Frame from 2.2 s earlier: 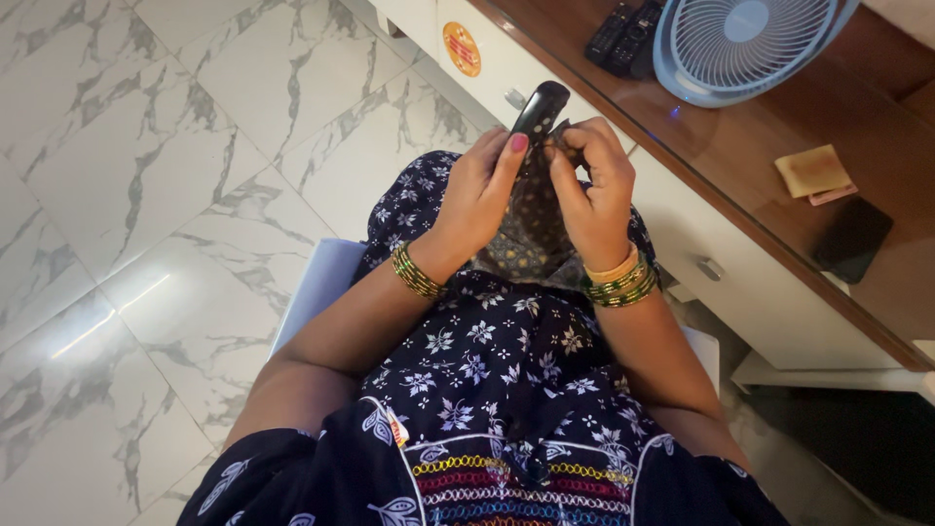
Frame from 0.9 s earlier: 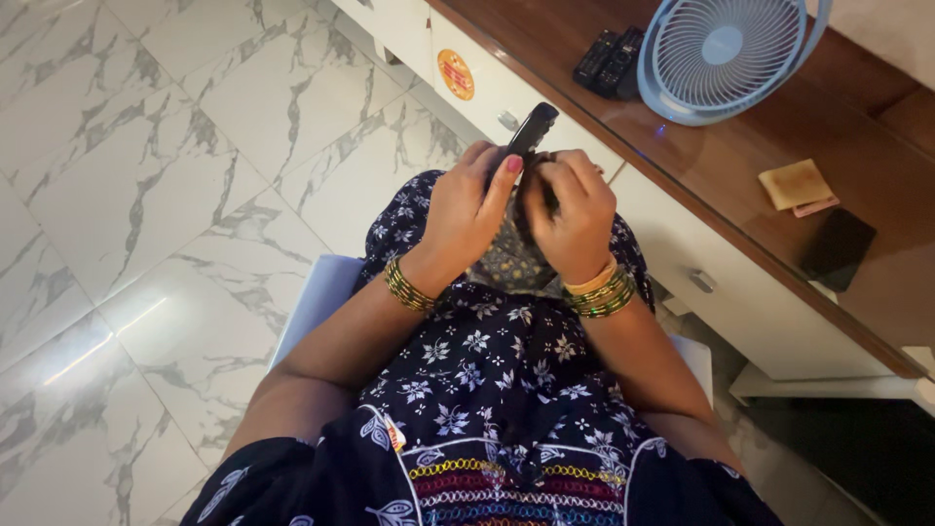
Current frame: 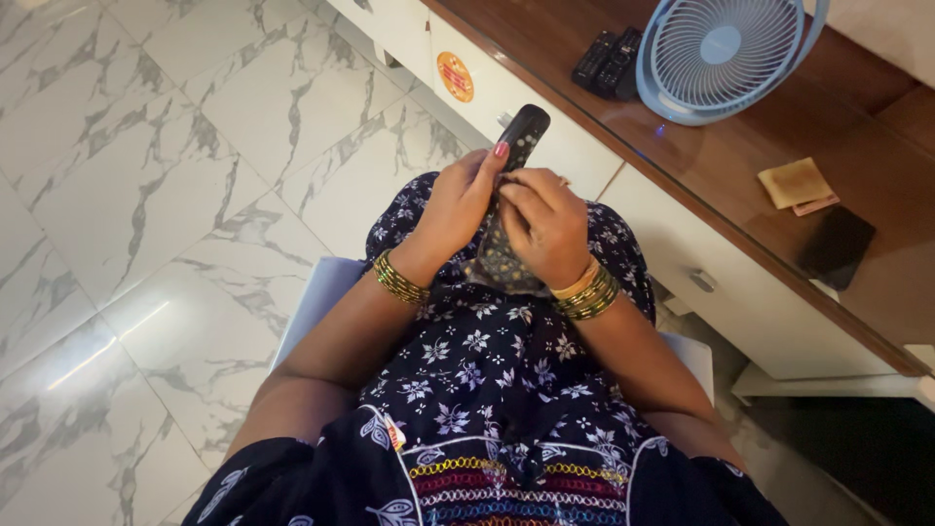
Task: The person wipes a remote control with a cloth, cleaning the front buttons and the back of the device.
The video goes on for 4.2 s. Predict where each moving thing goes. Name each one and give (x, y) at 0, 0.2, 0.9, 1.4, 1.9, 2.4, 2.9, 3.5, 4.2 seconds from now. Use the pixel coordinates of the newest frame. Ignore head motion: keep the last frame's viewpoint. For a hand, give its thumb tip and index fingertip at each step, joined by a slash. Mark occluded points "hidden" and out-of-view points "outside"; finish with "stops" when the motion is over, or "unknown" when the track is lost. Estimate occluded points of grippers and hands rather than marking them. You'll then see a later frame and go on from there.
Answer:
dark dotted cloth: (505, 254) (505, 254) (507, 254) (515, 248) (519, 243) (520, 242) (523, 239) (522, 238) (517, 243)
left hand: (501, 148)/(498, 178) (502, 149)/(505, 171) (501, 149)/(504, 173) (504, 151)/(513, 165) (505, 154)/(514, 174) (503, 154)/(515, 173) (505, 164)/(518, 164) (510, 160)/(518, 157) (509, 158)/(513, 171)
right hand: (503, 196)/(505, 187) (513, 186)/(516, 180) (513, 193)/(516, 188) (537, 175)/(543, 171) (542, 170)/(551, 167) (535, 169)/(539, 163) (537, 173)/(541, 168) (533, 169)/(541, 166) (530, 178)/(538, 173)

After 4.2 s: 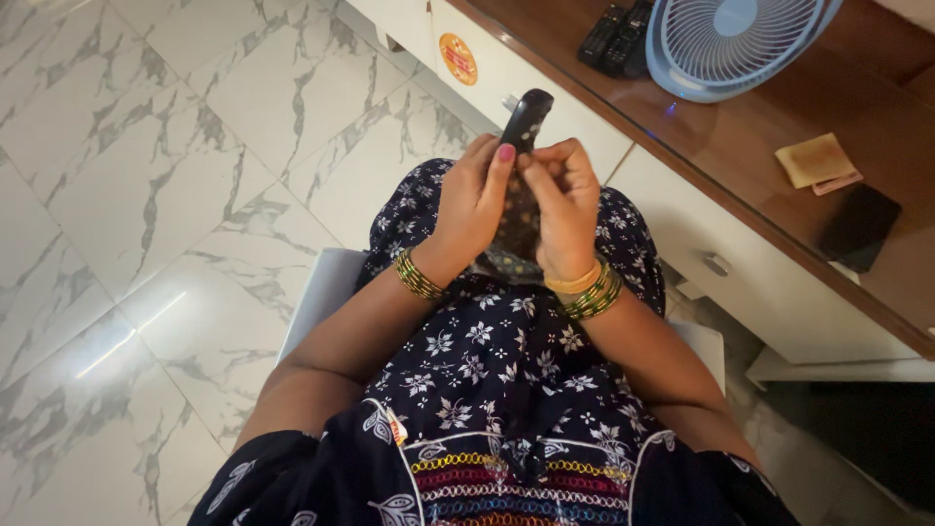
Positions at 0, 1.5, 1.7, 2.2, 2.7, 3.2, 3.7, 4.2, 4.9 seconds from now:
black remote control with coloured buttons: (519, 143) (500, 136) (516, 139) (493, 132) (509, 143) (507, 135) (514, 139) (505, 137) (494, 139)
left hand: (508, 147)/(513, 160) (484, 131)/(499, 152) (502, 138)/(514, 163) (477, 121)/(496, 145) (493, 137)/(510, 155) (491, 128)/(510, 141) (499, 136)/(511, 167) (488, 131)/(510, 147) (468, 116)/(515, 135)
right hand: (531, 166)/(539, 161) (502, 174)/(509, 173) (518, 166)/(524, 166) (500, 172)/(508, 172) (532, 150)/(540, 147) (510, 171)/(520, 168) (510, 180)/(519, 173) (523, 173)/(536, 167) (531, 176)/(537, 175)

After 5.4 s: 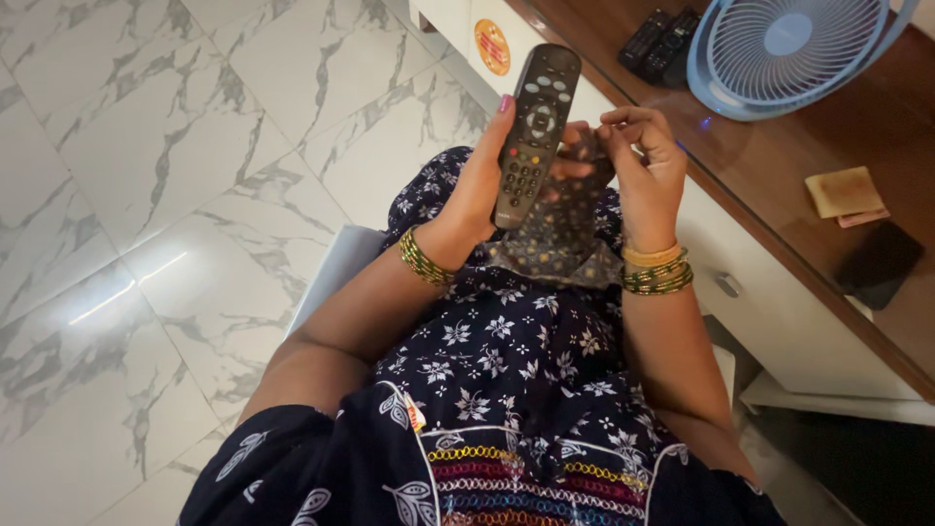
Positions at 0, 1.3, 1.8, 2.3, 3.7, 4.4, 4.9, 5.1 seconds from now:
black remote control with coloured buttons: (535, 137) (539, 138) (548, 139) (549, 124) (540, 123) (541, 121) (545, 122) (535, 126)
dark dotted cloth: (564, 213) (581, 225) (581, 224) (548, 227) (538, 230) stops
left hand: (500, 102)/(569, 120) (505, 97)/(577, 133) (524, 112)/(576, 140) (534, 118)/(540, 142) (525, 117)/(553, 123) (530, 122)/(547, 116) (533, 122)/(545, 125) (516, 114)/(551, 124)
right hand: (609, 131)/(609, 151) (618, 183)/(634, 189) (605, 150)/(622, 130) (567, 161)/(564, 151) (555, 156)/(556, 151) (547, 165)/(547, 152) (543, 173)/(543, 163) (548, 162)/(549, 151)

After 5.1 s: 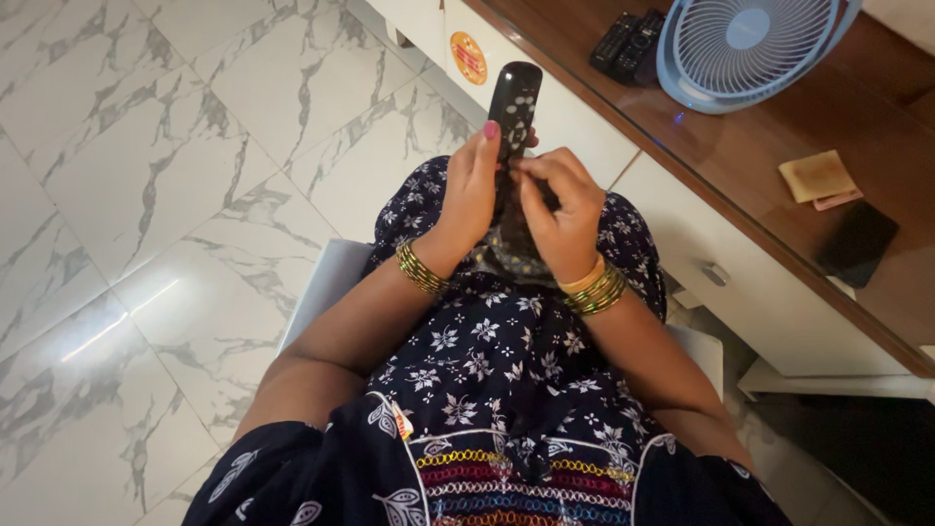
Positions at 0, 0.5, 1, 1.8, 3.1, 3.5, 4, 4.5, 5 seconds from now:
black remote control with coloured buttons: (510, 137) (521, 139) (518, 138) (511, 136) (438, 116) (477, 133) (445, 123) (473, 147) (522, 140)
dark dotted cloth: (514, 240) (524, 239) (522, 242) (521, 241) (493, 254) (505, 256) (520, 245) (522, 254) (525, 242)
left hand: (490, 127)/(526, 136) (504, 130)/(527, 155) (498, 120)/(521, 157) (488, 124)/(529, 139) (398, 105)/(460, 94) (444, 117)/(499, 121) (405, 99)/(476, 97) (439, 123)/(497, 127) (493, 110)/(548, 131)
right hand: (523, 172)/(523, 162) (541, 170)/(539, 164) (524, 177)/(517, 166) (534, 181)/(518, 170) (481, 217)/(464, 180) (499, 198)/(486, 152) (508, 193)/(497, 151) (510, 201)/(496, 159) (532, 197)/(509, 159)

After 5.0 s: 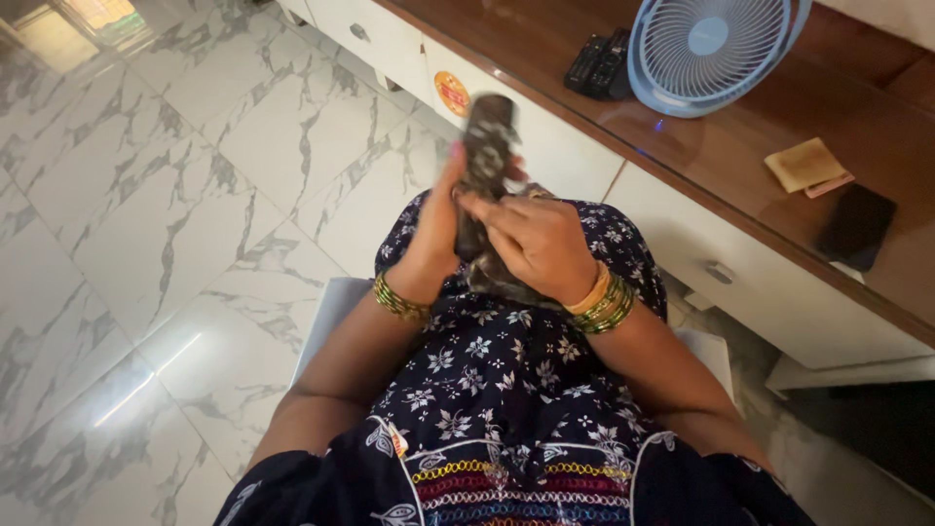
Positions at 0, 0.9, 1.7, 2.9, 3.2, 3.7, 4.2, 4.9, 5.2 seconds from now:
black remote control with coloured buttons: (484, 169) (505, 195) (498, 184) (450, 156) (454, 160) (434, 142) (441, 142) (454, 151) (451, 151)
dark dotted cloth: (494, 263) (533, 251) (524, 246) (516, 247) (514, 255) (520, 250) (508, 252) (517, 232) (516, 235)
left hand: (453, 146)/(507, 159) (486, 168)/(519, 193) (483, 167)/(502, 210) (434, 149)/(469, 150) (486, 180)/(483, 153) (471, 160)/(450, 126) (476, 166)/(461, 135) (490, 184)/(482, 154) (483, 184)/(479, 155)
right hand: (495, 221)/(468, 189) (547, 184)/(532, 163) (536, 181)/(522, 155) (516, 186)/(510, 170) (498, 205)/(505, 190) (507, 200)/(526, 196) (496, 222)/(525, 221) (536, 176)/(539, 157) (541, 166)/(548, 164)

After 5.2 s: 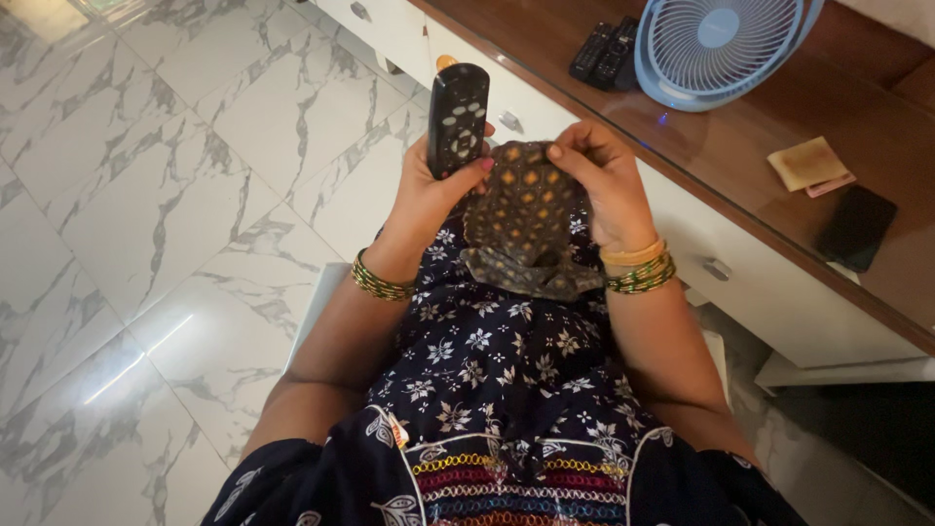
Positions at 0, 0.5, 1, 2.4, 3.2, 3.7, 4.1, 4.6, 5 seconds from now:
black remote control with coloured buttons: (457, 129) (489, 153) (501, 152) (524, 157) (536, 181) (508, 174) (511, 173) (522, 179) (498, 171)
dark dotted cloth: (523, 219) (531, 229) (506, 242) (523, 242) (527, 253) (520, 247) (517, 250) (514, 255) (513, 246)
left hand: (490, 165)/(487, 134) (490, 152)/(513, 163) (481, 144)/(508, 158) (509, 162)/(516, 167) (523, 173)/(528, 193) (486, 154)/(507, 193) (489, 157)/(501, 185) (512, 170)/(518, 180) (476, 144)/(500, 177)
right hand: (551, 148)/(559, 146) (558, 148)/(558, 144) (511, 172)/(510, 155) (542, 158)/(548, 152) (541, 156)/(544, 154) (540, 162)/(543, 158) (540, 165)/(539, 159) (522, 172)/(518, 166) (526, 163)/(527, 158)

